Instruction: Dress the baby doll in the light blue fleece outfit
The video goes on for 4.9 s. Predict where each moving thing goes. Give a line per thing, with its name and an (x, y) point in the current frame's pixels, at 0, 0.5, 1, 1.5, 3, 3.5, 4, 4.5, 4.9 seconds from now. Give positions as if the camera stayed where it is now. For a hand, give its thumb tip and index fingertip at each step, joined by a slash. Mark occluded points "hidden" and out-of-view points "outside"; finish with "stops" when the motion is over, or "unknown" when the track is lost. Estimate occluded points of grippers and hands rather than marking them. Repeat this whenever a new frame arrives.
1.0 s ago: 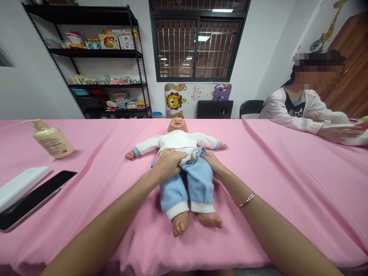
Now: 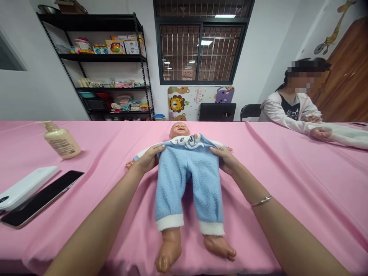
light blue fleece overalls: (188, 175) (188, 173) (193, 174) (194, 180) (187, 190) (190, 181) (191, 182) (193, 181) (194, 181)
left hand: (168, 148)/(172, 147) (170, 154)/(173, 152) (173, 161)/(176, 155) (163, 152)/(165, 145) (184, 155)/(181, 144) (175, 146)/(169, 138) (175, 149)/(173, 147) (136, 148)/(133, 148) (133, 149)/(130, 141)
right hand: (208, 150)/(204, 148) (204, 152)/(200, 149) (208, 147)/(201, 147) (212, 146)/(209, 151) (149, 142)/(143, 133) (161, 143)/(173, 144) (163, 128)/(166, 130) unknown

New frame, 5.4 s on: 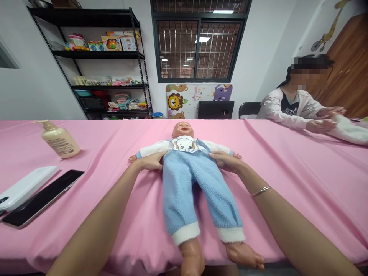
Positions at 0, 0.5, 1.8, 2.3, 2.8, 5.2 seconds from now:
left hand: (164, 168)/(173, 162) (169, 160)/(178, 147) (178, 150)/(175, 147) (201, 145)/(205, 145) (207, 142)/(210, 136) (172, 143)/(171, 150)
right hand: (208, 155)/(203, 157) (207, 149)/(203, 150) (212, 148)/(214, 149) (214, 154)/(217, 145) unknown

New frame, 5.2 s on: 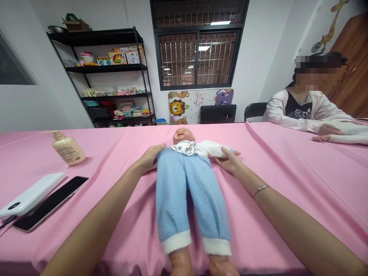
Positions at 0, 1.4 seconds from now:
right hand: (222, 148)/(223, 148) (172, 253)/(178, 256)

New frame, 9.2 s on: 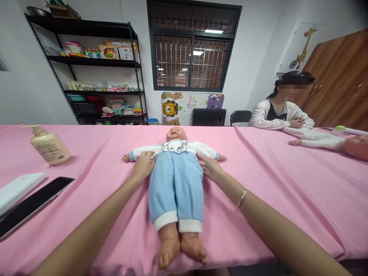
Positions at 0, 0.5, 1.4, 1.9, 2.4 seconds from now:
left hand: (156, 157)/(156, 154) (159, 156)/(157, 159) (161, 157)/(161, 159) (155, 158)/(154, 156) (156, 158)/(155, 156)
right hand: (198, 152)/(197, 159) (189, 169)/(194, 165) (186, 230)/(197, 227) (202, 172)/(204, 174) (199, 230)/(196, 228)

